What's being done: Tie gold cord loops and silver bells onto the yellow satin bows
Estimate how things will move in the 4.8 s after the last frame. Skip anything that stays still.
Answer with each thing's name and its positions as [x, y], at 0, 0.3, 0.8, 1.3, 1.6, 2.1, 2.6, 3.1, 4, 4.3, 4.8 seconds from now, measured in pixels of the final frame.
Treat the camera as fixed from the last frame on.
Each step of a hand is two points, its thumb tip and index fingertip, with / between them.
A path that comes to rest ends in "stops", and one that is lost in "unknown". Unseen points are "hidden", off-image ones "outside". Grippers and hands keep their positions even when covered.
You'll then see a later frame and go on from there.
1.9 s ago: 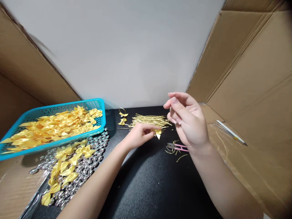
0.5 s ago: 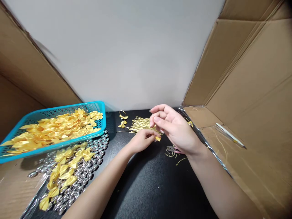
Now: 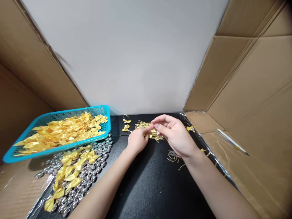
yellow satin bow with silver bell: [151, 134] [152, 134] [168, 154] [174, 153] [164, 139] [150, 135] [152, 165] [169, 193] [155, 159] [154, 163] [156, 164]
thin gold thread with needle: hidden hidden [173, 138] hidden hidden hidden [165, 155] [176, 168] [174, 162] [172, 169] [172, 167]
left hand: [148, 134]/[151, 136] [149, 134]/[153, 135] [167, 157]/[174, 152] [179, 155]/[179, 157] [166, 140]/[167, 144] [152, 130]/[157, 124] [152, 168]/[150, 170] [171, 196]/[172, 200] [152, 163]/[155, 161] [151, 169]/[153, 165] [155, 189]/[160, 168]
right hand: [152, 124]/[153, 123] [162, 115]/[163, 114] [176, 109]/[177, 107] [173, 112]/[174, 110] [177, 111]/[178, 110] [177, 112]/[178, 112] [179, 122]/[179, 121] [179, 126]/[180, 125] [198, 146]/[198, 148] [193, 158]/[193, 162] [191, 154]/[190, 158]

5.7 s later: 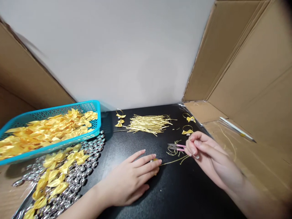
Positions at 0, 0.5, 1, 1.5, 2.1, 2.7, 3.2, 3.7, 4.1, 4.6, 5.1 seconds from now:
yellow satin bow with silver bell: [154, 162] [155, 160] [154, 162] [155, 165] [155, 167] [154, 167] [156, 169] [155, 170] [159, 174] [159, 175] [166, 199]
thin gold thread with needle: [175, 161] [170, 154] [164, 152] [165, 161] [163, 158] [165, 155] [165, 155] [170, 157] [163, 154] [153, 150] [150, 160]
left hand: [146, 183]/[161, 172] [151, 194]/[161, 163] [158, 200]/[161, 166] [160, 202]/[163, 168] [149, 180]/[155, 171] [145, 178]/[152, 171] [151, 189]/[158, 172] [156, 202]/[158, 172] [158, 211]/[161, 181] [163, 209]/[161, 175] outside/[168, 198]
right hand: [193, 140]/[192, 142] [189, 131]/[190, 132] [168, 116]/[170, 115] [167, 126]/[167, 124] [167, 151]/[166, 153] [165, 180]/[160, 187] [167, 172]/[164, 177] [191, 129]/[195, 135] [173, 116]/[176, 127] [160, 113]/[160, 118] [142, 130]/[141, 133]

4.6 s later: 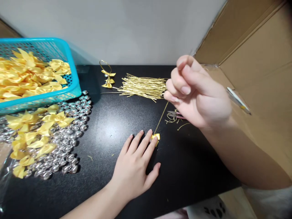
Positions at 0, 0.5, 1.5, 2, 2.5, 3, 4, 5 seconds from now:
yellow satin bow with silver bell: [156, 138] [160, 154] [158, 164] stops
thin gold thread with needle: [161, 117] [148, 128] [151, 139] stops
gold cord loop: hidden hidden hidden hidden [142, 66] [145, 64] [145, 96] [148, 100]
left hand: [157, 162]/[158, 138] [176, 182]/[162, 155] [125, 114]/[126, 111] [128, 88]/[127, 92] [119, 72]/[122, 80] [126, 66]/[126, 80] [144, 98]/[137, 98] [146, 102]/[141, 102]
right hand: [173, 62]/[175, 70] [137, 93]/[137, 97] [148, 88]/[148, 93] [150, 79]/[149, 83] [163, 67]/[157, 73] [160, 68]/[156, 74] [149, 94]/[154, 92] [153, 97]/[156, 95]

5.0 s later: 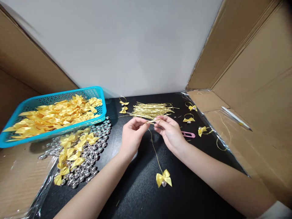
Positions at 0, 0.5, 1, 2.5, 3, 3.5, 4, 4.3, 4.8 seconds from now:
yellow satin bow with silver bell: [164, 179] [164, 179] [164, 179] [164, 179] [164, 179] [164, 179] [167, 179] [166, 167] [164, 162]
gold cord loop: [152, 122] [150, 121] [151, 125] [154, 122] [154, 124] [170, 168] [170, 193] [173, 179] [169, 174]
left hand: [151, 123]/[148, 123] [149, 120]/[145, 120] [150, 121]/[145, 121] [151, 125]/[151, 121] [153, 124]/[151, 122] [152, 174]/[152, 171] [161, 182]/[161, 183] [166, 172]/[162, 174] [167, 166]/[167, 162]
right hand: [155, 119]/[158, 118] [154, 120]/[157, 119] [153, 120]/[157, 120] [154, 122]/[157, 122] [152, 123]/[157, 122] [166, 169]/[170, 165] [173, 183]/[172, 186] [171, 170]/[173, 172] [170, 161]/[170, 168]

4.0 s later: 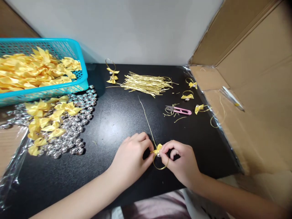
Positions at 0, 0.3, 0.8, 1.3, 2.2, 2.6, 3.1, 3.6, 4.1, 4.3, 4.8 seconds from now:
yellow satin bow with silver bell: [158, 150] [159, 140] [157, 134] [156, 137] [156, 133] [155, 131] [155, 130] [153, 129] [149, 130] [150, 129] [148, 126]
thin gold thread with needle: [147, 119] [147, 119] [147, 119] [147, 119] [147, 119] [147, 119] [147, 119] [147, 119] [147, 119] [147, 119] [155, 133]
gold cord loop: [160, 162] [165, 150] [161, 146] [159, 144] [160, 142] [159, 141] [156, 136] [154, 135] [153, 133] [153, 133] [147, 129]
left hand: [152, 153]/[152, 154] [159, 144]/[154, 146] [160, 139]/[160, 136] [157, 137]/[158, 138] [163, 138]/[158, 136] [161, 136]/[157, 135] [157, 133]/[154, 135] [156, 132]/[154, 134] [155, 129]/[153, 133] [156, 132]/[155, 133] [152, 127]/[150, 127]
right hand: [163, 154]/[162, 156] [163, 143]/[166, 145] [163, 135]/[163, 140] [162, 135]/[162, 139] [163, 134]/[163, 137] [162, 134]/[162, 137] [166, 124]/[164, 124] [161, 117]/[157, 120] [154, 133]/[149, 133] [154, 132]/[154, 142] [162, 150]/[172, 155]

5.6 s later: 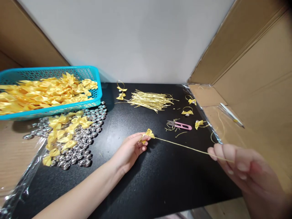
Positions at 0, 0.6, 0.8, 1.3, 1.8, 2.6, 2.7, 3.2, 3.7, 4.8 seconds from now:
yellow satin bow with silver bell: [148, 136] [146, 135] [147, 136] [149, 138] [153, 144] [155, 148] [155, 148] [156, 152] [158, 151] [157, 149]
thin gold thread with needle: [187, 147] [188, 141] [175, 139] [162, 145] [166, 143] hidden hidden hidden hidden hidden
gold cord loop: [143, 138] [141, 137] [141, 138] [146, 142] [153, 150] [153, 157] [154, 157] [158, 160] [161, 160] [161, 156]
left hand: [149, 137]/[148, 137] [148, 137]/[145, 136] [148, 137]/[142, 138] [152, 140]/[149, 136] [158, 144]/[158, 141] [162, 151]/[160, 148] [162, 151]/[161, 149] [162, 155]/[162, 151] [160, 149]/[163, 149] [162, 152]/[162, 149]
right hand: [253, 163]/[243, 178] [238, 148]/[239, 150] [216, 138]/[218, 138] [175, 131]/[175, 140] [159, 144]/[172, 147] [162, 150]/[171, 152] [162, 149]/[171, 152] [160, 151]/[171, 150] [161, 151]/[173, 149] [163, 150]/[174, 147]

